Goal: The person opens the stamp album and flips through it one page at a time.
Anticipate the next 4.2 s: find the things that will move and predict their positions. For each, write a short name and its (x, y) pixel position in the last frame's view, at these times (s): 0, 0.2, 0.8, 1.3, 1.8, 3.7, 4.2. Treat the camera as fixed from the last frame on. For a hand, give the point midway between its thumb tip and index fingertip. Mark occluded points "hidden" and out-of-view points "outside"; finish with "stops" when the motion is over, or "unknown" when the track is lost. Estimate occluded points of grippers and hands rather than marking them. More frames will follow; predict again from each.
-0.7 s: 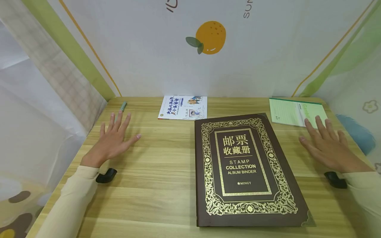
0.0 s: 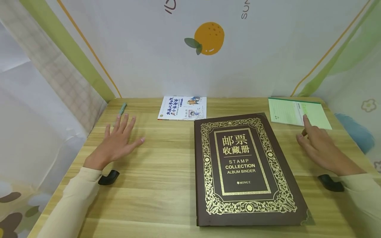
brown stamp album binder: (245, 165) (245, 165) (245, 165) (245, 165) (245, 163) (227, 160) hidden
left hand: (138, 128) (149, 132) (193, 155) (210, 169) (209, 170) (198, 161) unknown
right hand: (303, 125) (297, 125) (282, 133) (274, 137) (274, 134) unknown

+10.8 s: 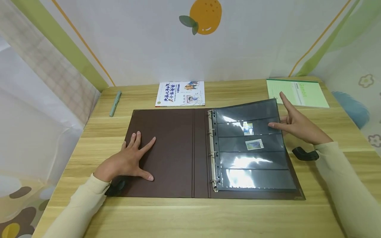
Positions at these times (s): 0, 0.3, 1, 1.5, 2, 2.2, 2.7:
black album page with two blue-green stamps: (252, 145) (253, 144) (255, 137) (247, 135) (221, 133) (210, 130) hidden
right hand: (276, 109) (278, 121) (274, 103) (253, 93) (230, 91) (220, 110) unknown

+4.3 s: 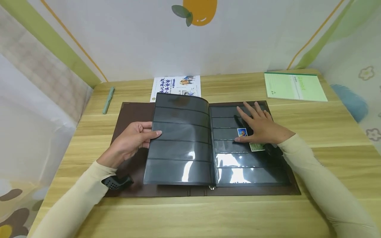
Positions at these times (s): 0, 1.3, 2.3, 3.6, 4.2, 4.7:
black album page with two blue-green stamps: (180, 141) (173, 144) (178, 147) stops
left hand: (161, 131) (147, 137) (146, 141) (148, 138) unknown
right hand: (236, 124) (242, 127) (255, 118) (258, 116) (264, 102) (278, 116)

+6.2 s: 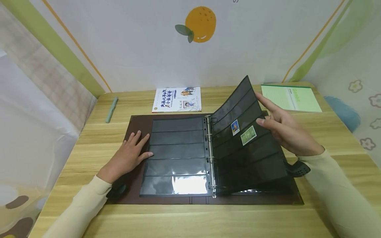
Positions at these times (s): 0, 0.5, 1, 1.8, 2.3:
black album page with blue and green stamps: (245, 140) (231, 139) (205, 137) (184, 146) hidden
left hand: (148, 145) (149, 143) (166, 134) (167, 134) unknown
right hand: (257, 106) (238, 105) (211, 139) (194, 156) unknown

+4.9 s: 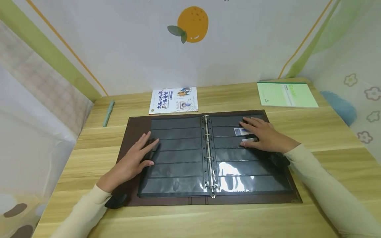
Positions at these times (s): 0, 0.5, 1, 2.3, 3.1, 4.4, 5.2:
black album page with gray-blue and brown stamps: (249, 153) (249, 153) (249, 153) (250, 152) (250, 151) (249, 149) (245, 141)
left hand: (154, 153) (157, 159) stops
right hand: (242, 134) (254, 128) (254, 126) (255, 121) (260, 115) (272, 133) (258, 112)

